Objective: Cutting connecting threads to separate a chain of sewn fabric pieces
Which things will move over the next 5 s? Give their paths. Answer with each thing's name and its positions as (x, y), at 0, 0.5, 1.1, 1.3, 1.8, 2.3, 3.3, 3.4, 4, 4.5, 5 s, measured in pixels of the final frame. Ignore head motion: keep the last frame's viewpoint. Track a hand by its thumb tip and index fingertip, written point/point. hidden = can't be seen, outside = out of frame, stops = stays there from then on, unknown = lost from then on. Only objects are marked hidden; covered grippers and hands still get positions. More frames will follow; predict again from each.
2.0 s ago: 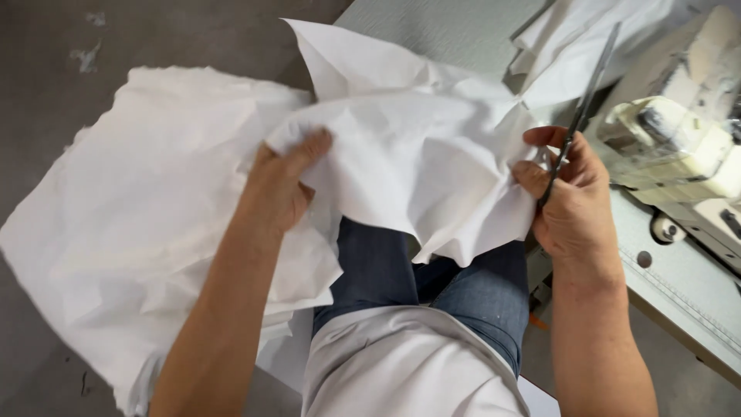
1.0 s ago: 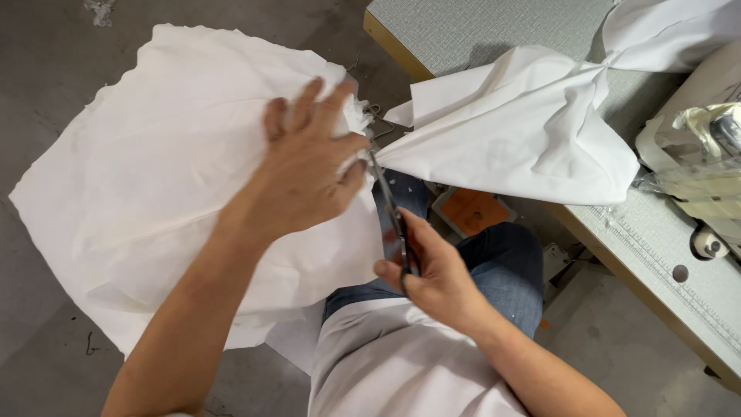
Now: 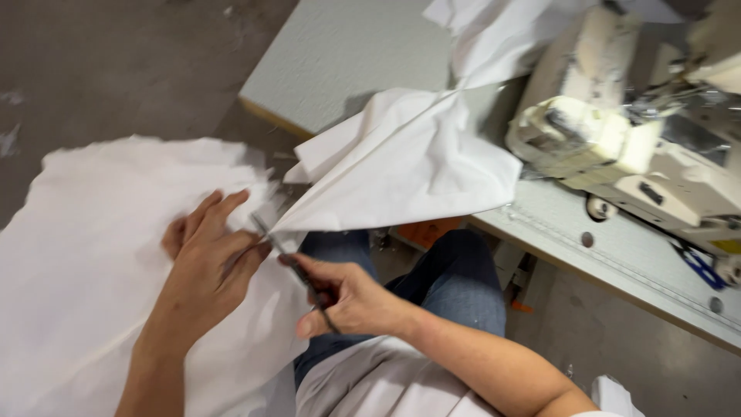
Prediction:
black scissors: (295, 269) (432, 168) (567, 152) (539, 158) (422, 258) (297, 329) (289, 267) (289, 267) (446, 141) (530, 160) outside
white sewn fabric piece: (145, 290) (143, 273) (143, 273) (143, 273) hidden hidden hidden hidden hidden hidden hidden
white sewn fabric piece: (405, 162) (405, 162) (389, 185) (392, 189) (132, 261) (156, 298) (120, 310) (121, 306) (149, 238) (149, 238) hidden
white sewn fabric piece: (504, 35) (504, 35) (504, 35) (504, 35) (504, 35) (504, 35) (504, 35) (504, 35) (347, 142) (314, 175) (75, 315)
left hand: (260, 252)/(259, 264) (287, 174)/(237, 153) (253, 172)/(268, 168) (276, 158)/(314, 155) outside (84, 284)/(72, 255) (254, 255)/(253, 262) (255, 255)/(253, 265) (315, 163)/(293, 162) (156, 134)/(152, 134) outside
right hand: (299, 328)/(280, 261) (411, 207)/(429, 176) (501, 192)/(509, 194) (483, 214)/(500, 205) (367, 320)/(362, 303) (302, 367)/(285, 353) (289, 322)/(272, 250) (289, 316)/(272, 252) (434, 165)/(454, 141) (476, 190)/(490, 182) (316, 377)/(297, 380)

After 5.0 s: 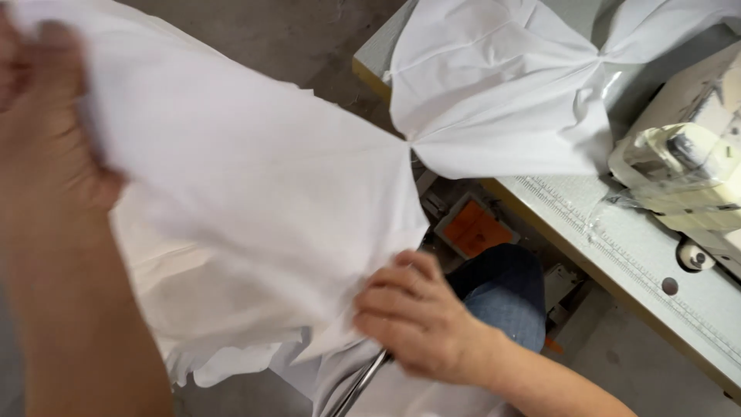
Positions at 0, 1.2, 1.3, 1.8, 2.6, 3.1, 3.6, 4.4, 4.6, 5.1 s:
black scissors: (365, 376) (375, 234) (372, 236) (357, 226) (348, 214) (554, 164) (578, 138) (342, 273) (314, 285) (381, 284)
white sewn fabric piece: (255, 185) (228, 226) (227, 225) (227, 230) (238, 214) (254, 216) (254, 216) hidden hidden hidden
white sewn fabric piece: (498, 98) (498, 98) (498, 98) (498, 98) (498, 98) (498, 98) (496, 124) (209, 215) (241, 224) (233, 226)
left hand: (76, 29)/(85, 40) (336, 210)/(330, 196) (337, 210)/(329, 198) (336, 210)/(330, 212) (332, 212)/(339, 215) (400, 145)/(337, 127) (420, 157)/(418, 144) unknown
right hand: (381, 322)/(359, 321) (371, 282)/(360, 225) (367, 285)/(362, 222) (359, 269)/(352, 205) (358, 264)/(345, 202) (521, 189)/(572, 142) (549, 170)/(564, 162) (334, 312)/(356, 313) (321, 314)/(327, 305) (371, 340)/(365, 267)

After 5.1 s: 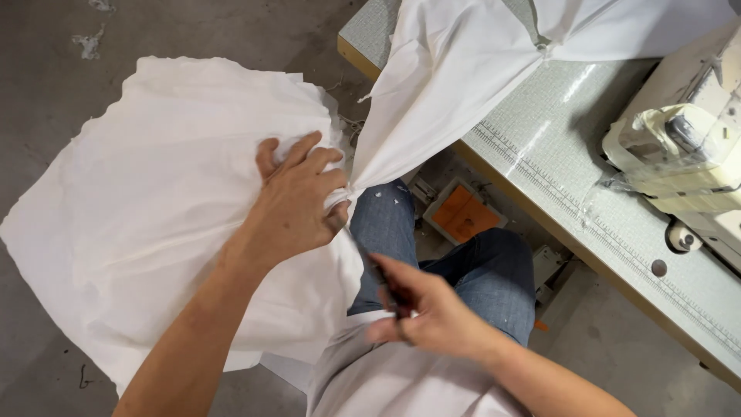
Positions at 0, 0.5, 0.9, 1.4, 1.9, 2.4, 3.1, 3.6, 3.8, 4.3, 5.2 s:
black scissors: (376, 276) (370, 224) (356, 218) (366, 220) (490, 184) (510, 159) (407, 271) (302, 296) (304, 300) (377, 222) (337, 212)
white sewn fabric piece: (214, 226) (223, 225) (237, 211) (310, 170) (294, 197) (294, 197) hidden hidden hidden hidden hidden
white sewn fabric piece: (440, 75) (440, 75) (440, 75) (440, 75) (496, 78) (469, 190) (218, 186) (232, 227) (197, 219) (204, 225) (211, 206)
left hand: (340, 207)/(337, 197) (334, 196)/(334, 202) (337, 203)/(336, 207) (340, 205)/(334, 188) (408, 131)/(406, 134) (303, 135)/(294, 160) (31, 95)/outside (200, 159)/(221, 159) (359, 177)/(332, 170) (323, 190)/(324, 161) (311, 205)/(304, 197)
right hand: (368, 334)/(359, 259) (369, 273)/(353, 209) (355, 265)/(347, 201) (371, 265)/(353, 200) (454, 195)/(469, 180) (461, 187)/(477, 161) (359, 306)/(380, 263) (300, 334)/(294, 287) (308, 346)/(302, 287) (383, 264)/(361, 219) (341, 264)/(319, 199)

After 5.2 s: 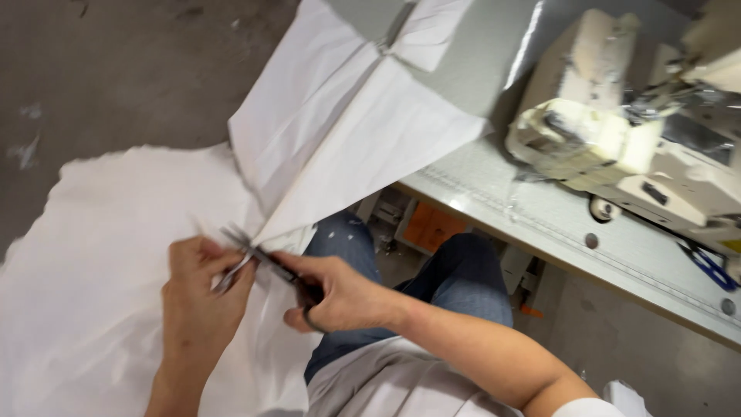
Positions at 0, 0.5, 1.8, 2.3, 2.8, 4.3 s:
black scissors: (278, 266) (424, 117) (398, 225) (346, 142) (359, 82) (304, 237)
white sewn fabric piece: (145, 295) (165, 280) hidden hidden hidden hidden
white sewn fabric piece: (342, 127) (342, 127) (160, 239) (169, 294) (142, 310) (167, 297)
white sewn fabric piece: (431, 29) (431, 29) (431, 29) (399, 115) (404, 99) (398, 109)
left hand: (254, 265)/(248, 258) (316, 234)/(298, 210) (14, 211)/outside (68, 321)/outside (226, 215)/(222, 183) (296, 232)/(286, 225)
right hand: (291, 316)/(259, 258) (408, 167)/(420, 122) (366, 298)/(358, 252) (351, 168)/(358, 129) (371, 118)/(374, 97) (300, 286)/(293, 227)

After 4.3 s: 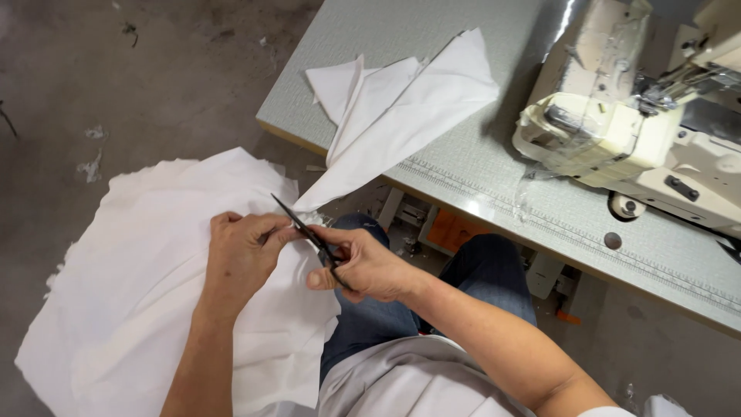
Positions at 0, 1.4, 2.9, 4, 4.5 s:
black scissors: (310, 235) outside (260, 39) (267, 335) (273, 333)
white sewn fabric piece: (191, 290) (213, 356) (213, 356) hidden hidden
white sewn fabric piece: (399, 110) (290, 218) (227, 130) (174, 334) (177, 316)
stack of white fabric pieces: (174, 295) (174, 295) (174, 295) (174, 295) (182, 322)
left hand: (305, 231)/(296, 225) (218, 163)/(237, 173) outside outside (163, 390)/(142, 379)
right hand: (304, 281)/(302, 226) (365, 38)/(335, 8) (325, 113)/(303, 106) (300, 339)/(263, 332) (305, 345)/(286, 347)

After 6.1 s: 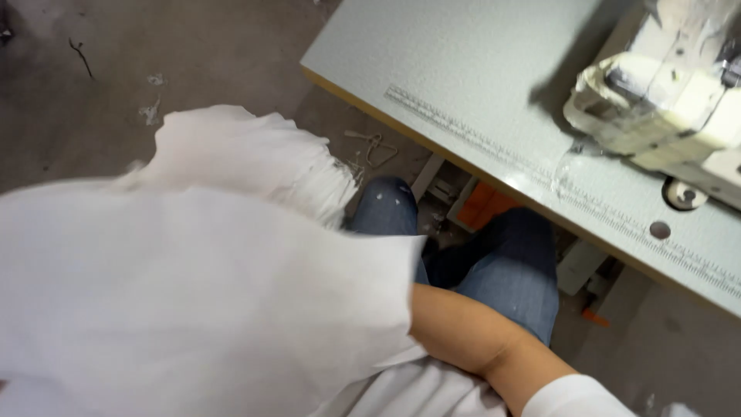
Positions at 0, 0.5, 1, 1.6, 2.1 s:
black scissors: hidden (264, 317) (520, 28) (511, 134) (630, 301)
stack of white fabric pieces: (197, 301) (159, 313) (316, 68) (421, 55) (421, 62)
right hand: (343, 268)/(338, 255) (261, 338)/(254, 329) (414, 164)/(417, 136) (498, 168)/(547, 102) (609, 339)/(635, 294)

